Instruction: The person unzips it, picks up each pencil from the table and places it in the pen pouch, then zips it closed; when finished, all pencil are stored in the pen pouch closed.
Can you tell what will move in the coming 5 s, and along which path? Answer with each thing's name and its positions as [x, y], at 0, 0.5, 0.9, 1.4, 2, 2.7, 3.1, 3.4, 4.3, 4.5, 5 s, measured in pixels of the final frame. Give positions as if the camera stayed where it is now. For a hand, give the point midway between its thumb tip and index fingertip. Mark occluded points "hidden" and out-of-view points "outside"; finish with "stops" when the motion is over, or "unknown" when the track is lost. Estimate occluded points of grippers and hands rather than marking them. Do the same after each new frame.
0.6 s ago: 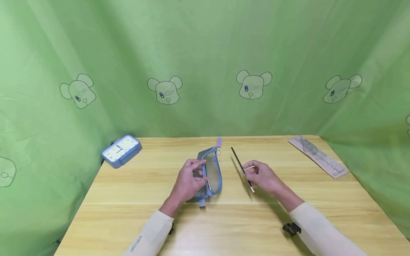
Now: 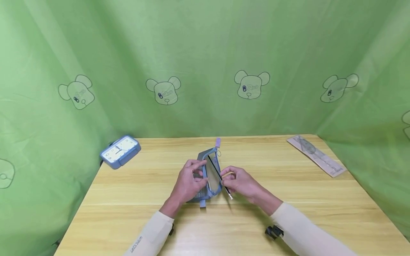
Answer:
blue mesh pen pouch: [210, 176] [208, 177] [208, 177] [210, 176] [207, 186] [207, 181] [203, 182] [202, 181] [203, 182] [203, 183] [210, 181]
left hand: [217, 169] [219, 170] [218, 170] [216, 170] [210, 174] [209, 165] [234, 175] [239, 179] [231, 171] [229, 173] [222, 172]
right hand: [232, 179] [224, 171] [220, 173] [239, 167] [241, 172] [237, 175] [238, 177] [237, 178] [238, 176] [238, 177] [243, 176]

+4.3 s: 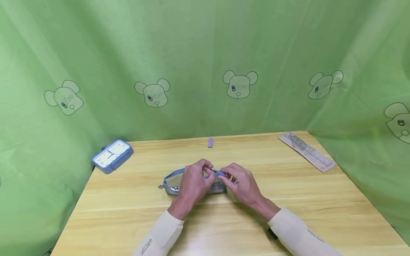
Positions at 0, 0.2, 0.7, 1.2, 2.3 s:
blue mesh pen pouch: [195, 182] [194, 184] [202, 181] [208, 180] [196, 184]
left hand: [222, 171] [220, 172] [213, 172] [200, 173] [174, 163]
right hand: [229, 175] [230, 176] [234, 175] [241, 174] [230, 197]

